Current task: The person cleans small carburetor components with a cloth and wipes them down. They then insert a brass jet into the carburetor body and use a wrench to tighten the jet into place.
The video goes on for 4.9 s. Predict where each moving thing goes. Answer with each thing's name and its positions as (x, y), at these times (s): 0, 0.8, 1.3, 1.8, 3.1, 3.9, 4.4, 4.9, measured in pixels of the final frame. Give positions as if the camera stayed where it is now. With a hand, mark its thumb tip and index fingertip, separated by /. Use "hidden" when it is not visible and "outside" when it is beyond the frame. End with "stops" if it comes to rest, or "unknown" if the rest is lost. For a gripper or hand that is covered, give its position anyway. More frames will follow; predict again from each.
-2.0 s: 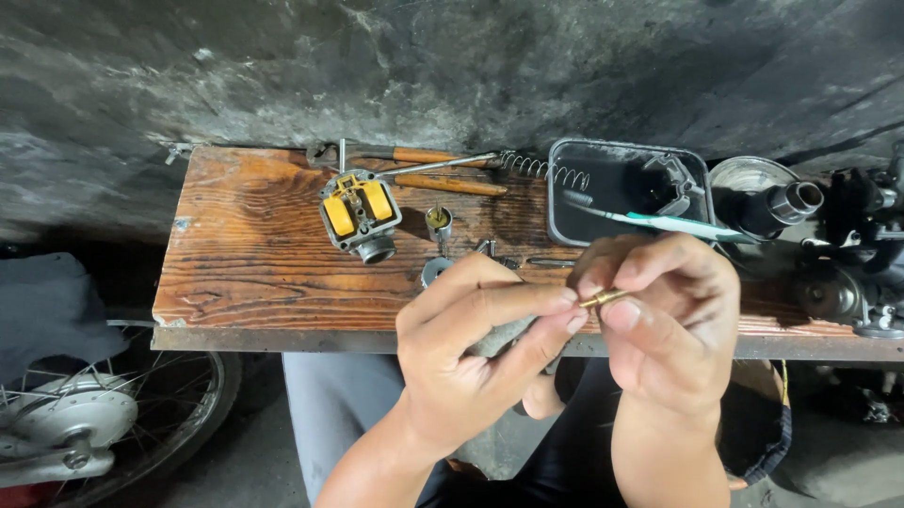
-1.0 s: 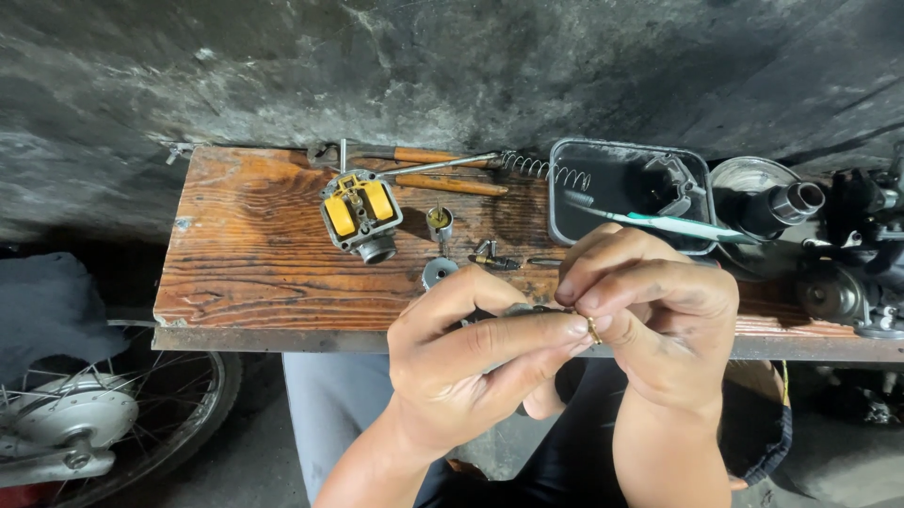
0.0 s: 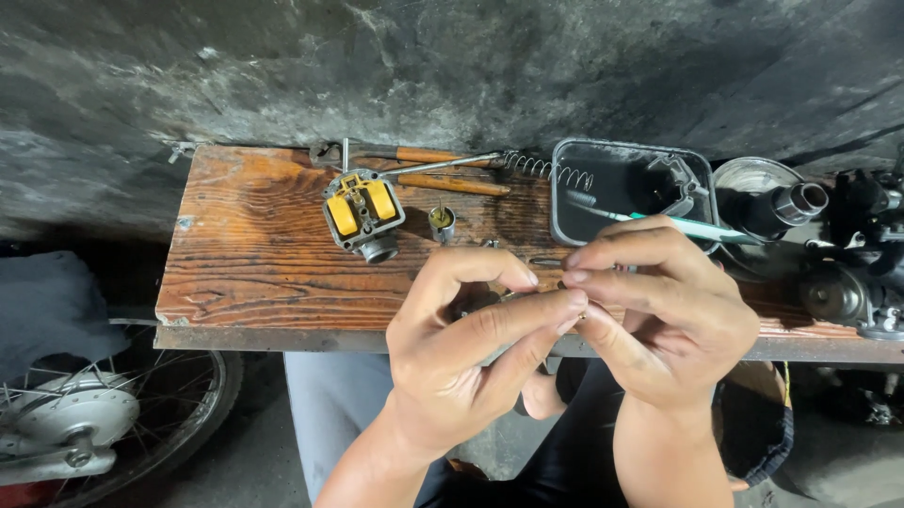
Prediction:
small brass jet: (582, 315) (556, 284) (572, 283) (573, 280) (571, 275) (573, 290) (572, 296) (576, 297)
grey cloth: (487, 299) (508, 332) (495, 323) (496, 317) (503, 317) (509, 325) stops
left hand: (557, 312)/(568, 300) (552, 291)/(547, 277) (544, 282)/(541, 277) (544, 278)/(542, 272) (550, 279)/(549, 272) (557, 295)/(551, 285) (562, 302)/(560, 293) (562, 305)/(559, 297)
right hand: (579, 303)/(578, 280) (560, 296)/(579, 281) (578, 284)/(587, 273) (572, 282)/(587, 272) (568, 268)/(588, 268) (565, 302)/(581, 281) (567, 293)/(572, 282) (569, 295)/(569, 280)

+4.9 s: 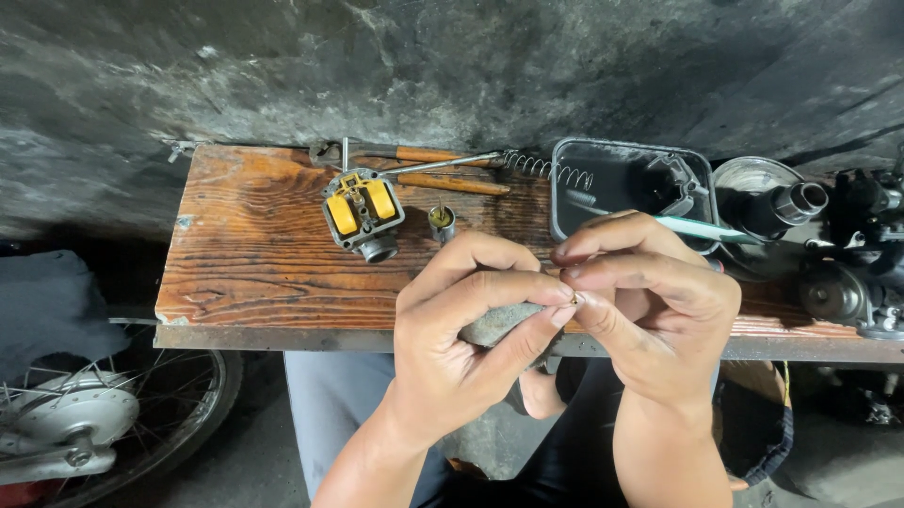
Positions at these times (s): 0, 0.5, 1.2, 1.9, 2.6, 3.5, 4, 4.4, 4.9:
small brass jet: (576, 296) (578, 298) (579, 298) (559, 287) (557, 290) (531, 295) (503, 289) (454, 240) (379, 210)
grey cloth: (503, 325) (503, 326) (504, 328) (513, 319) (512, 336) (486, 324) (365, 299) (255, 269) (326, 259)
left hand: (563, 304)/(559, 296) (564, 307)/(562, 298) (568, 305)/(566, 296) (535, 298)/(515, 276) (536, 293)/(542, 278) (506, 280)/(506, 266) (329, 257)/(330, 238) (200, 225)/(214, 211) (350, 268)/(299, 182)
right hand: (569, 294)/(570, 280) (572, 292)/(572, 275) (576, 296)/(574, 276) (567, 289)/(573, 275) (561, 297)/(572, 282) (518, 311)/(538, 295) (490, 300)/(510, 287) (452, 237)/(462, 235) (368, 216)/(374, 206)

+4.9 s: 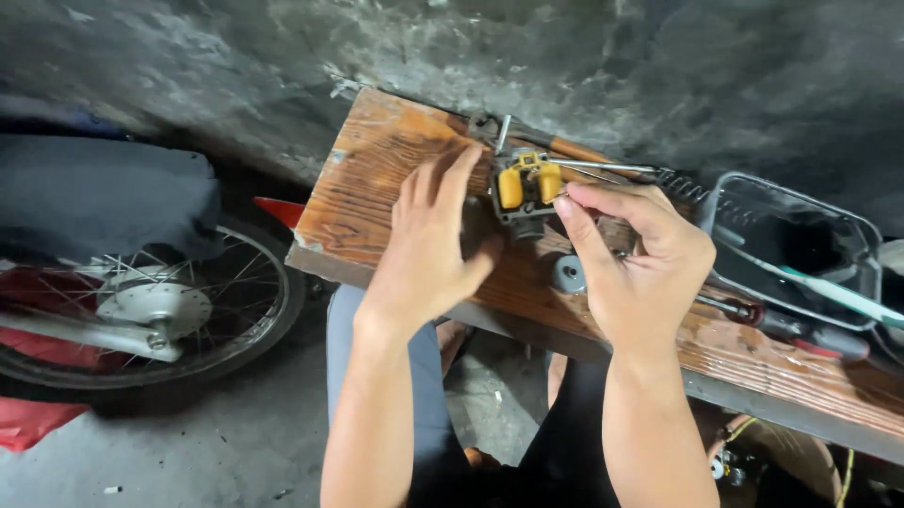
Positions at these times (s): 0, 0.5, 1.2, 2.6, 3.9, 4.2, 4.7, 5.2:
small brass jet: (561, 195) (541, 188) (539, 203) hidden (532, 202) (534, 208) (556, 216) (588, 233)
grey cloth: (477, 229) hidden hidden hidden hidden hidden (424, 242) (424, 242)
carburetor body with yellow floats: (528, 189) (522, 190) (527, 202) (522, 213) (529, 209) (530, 212) (545, 220) (556, 236)
T-handle socket wrench: (576, 164) (576, 164) (576, 164) (576, 164) (549, 159) (557, 149) (860, 256) (778, 289)
left hand: (495, 243)/(479, 149) (548, 241)/(512, 148) (545, 242)/(514, 164) (551, 247)/(519, 175) (551, 248)/(513, 171) (551, 252)/(517, 174) (550, 259)/(545, 182) (557, 270)/(571, 201)
right hand: (560, 198)/(571, 190) (551, 187)/(557, 180) (540, 208)/(544, 198) (532, 219)/(552, 215) (596, 162)/(599, 172) (598, 154)/(607, 162) (774, 243)/(767, 233) (734, 281)/(725, 272)

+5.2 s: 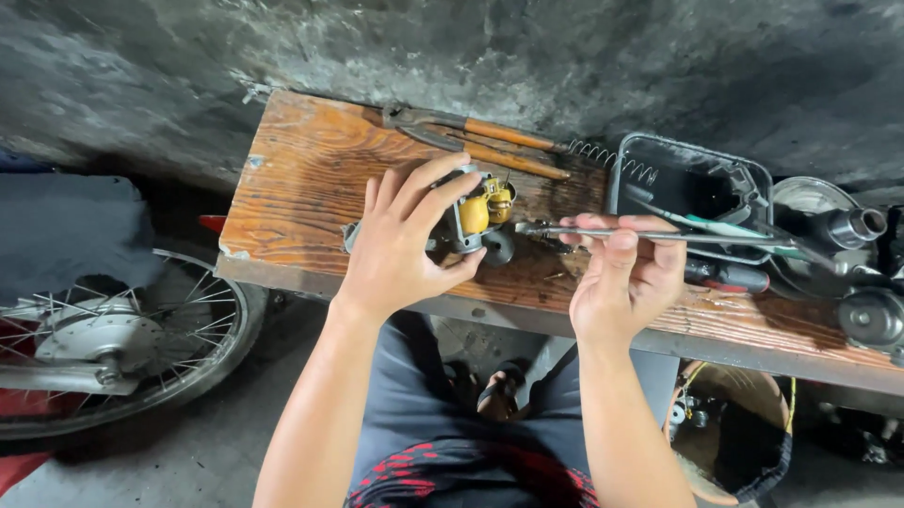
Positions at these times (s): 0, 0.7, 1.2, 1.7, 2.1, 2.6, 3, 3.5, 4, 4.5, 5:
carburetor body with yellow floats: (472, 213) (468, 218) (467, 218) (468, 216) (467, 215) (468, 216) (468, 215) (474, 215) (473, 219) (479, 222) (512, 236)
T-handle socket wrench: (664, 236) (644, 233) (646, 233) (647, 226) (642, 224) (642, 228) (640, 227) (639, 229) (639, 240) (643, 246) (687, 262)
left hand: (479, 246)/(476, 178) (479, 248)/(485, 185) (479, 250)/(484, 186) (480, 249)/(483, 186) (480, 247)/(482, 185) (479, 248)/(482, 186) (479, 247)/(483, 185) (479, 250)/(472, 169) (481, 251)/(474, 173) (480, 255)/(481, 176) (518, 277)/(525, 185)
right hand: (627, 234)/(624, 227) (606, 231)/(604, 222) (593, 227)/(597, 220) (614, 228)/(602, 208) (612, 221)/(603, 211) (612, 223)/(602, 217) (608, 224)/(601, 218) (612, 225)/(623, 206) (614, 237)/(601, 229) (608, 238)/(601, 236) (693, 265)/(661, 257)

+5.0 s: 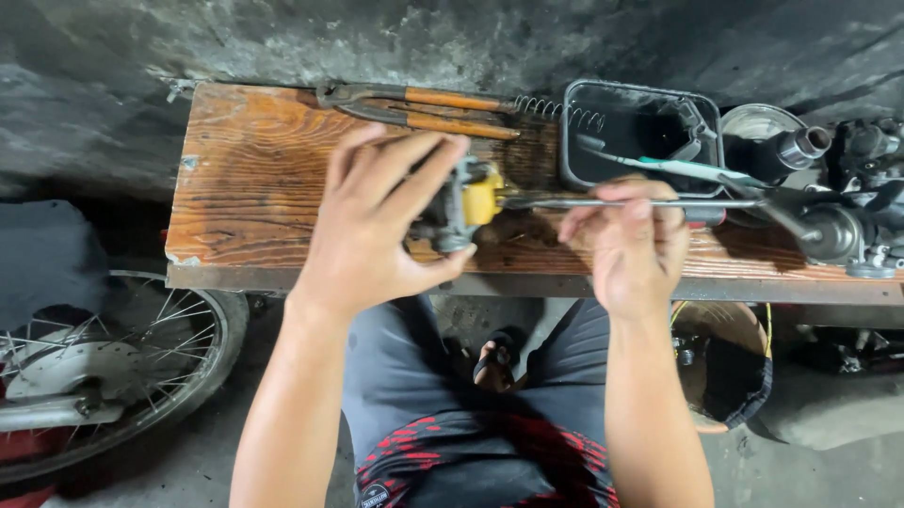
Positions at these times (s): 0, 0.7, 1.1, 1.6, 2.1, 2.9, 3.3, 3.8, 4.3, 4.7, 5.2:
carburetor body with yellow floats: (459, 202) (494, 197) (491, 197) (490, 191) (486, 192) (486, 183) (488, 179) (484, 181) (484, 185) stops
T-handle socket wrench: (633, 203) (673, 199) (660, 202) (659, 193) (651, 190) (649, 193) (646, 191) (649, 194) stops
left hand: (474, 243)/(461, 147) (510, 224)/(513, 153) (507, 225)/(508, 149) (504, 224)/(498, 148) (505, 224)/(496, 138) (507, 217)/(496, 132) (510, 214)/(497, 127) (503, 213)/(493, 128) (501, 217)/(493, 135) stops
right hand: (640, 206)/(611, 203) (663, 202)/(662, 197) (667, 203)/(656, 194) (674, 196)/(661, 168) (670, 190)/(664, 180) (664, 193)/(662, 184) (663, 190)/(661, 180) (663, 192)/(656, 187) (670, 193)/(663, 186) (664, 193)/(660, 183) (664, 196)/(653, 189)

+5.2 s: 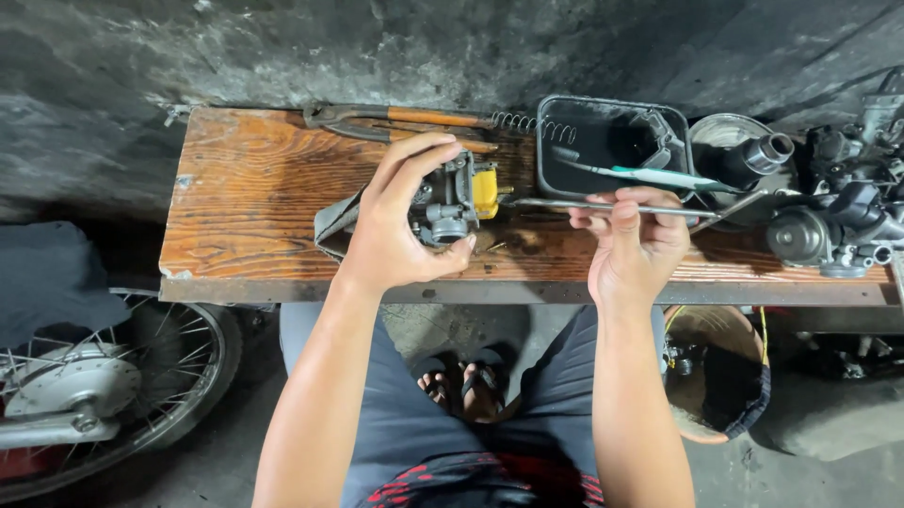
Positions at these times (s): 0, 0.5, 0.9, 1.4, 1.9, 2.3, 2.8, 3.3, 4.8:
right hand: (631, 202)/(622, 196) (645, 203)/(617, 192) (637, 199)/(624, 180) (635, 203)/(630, 187) (640, 206)/(622, 194) (646, 205)/(627, 194) (650, 206)/(630, 199) (653, 204)/(645, 175) (645, 214)/(632, 206)

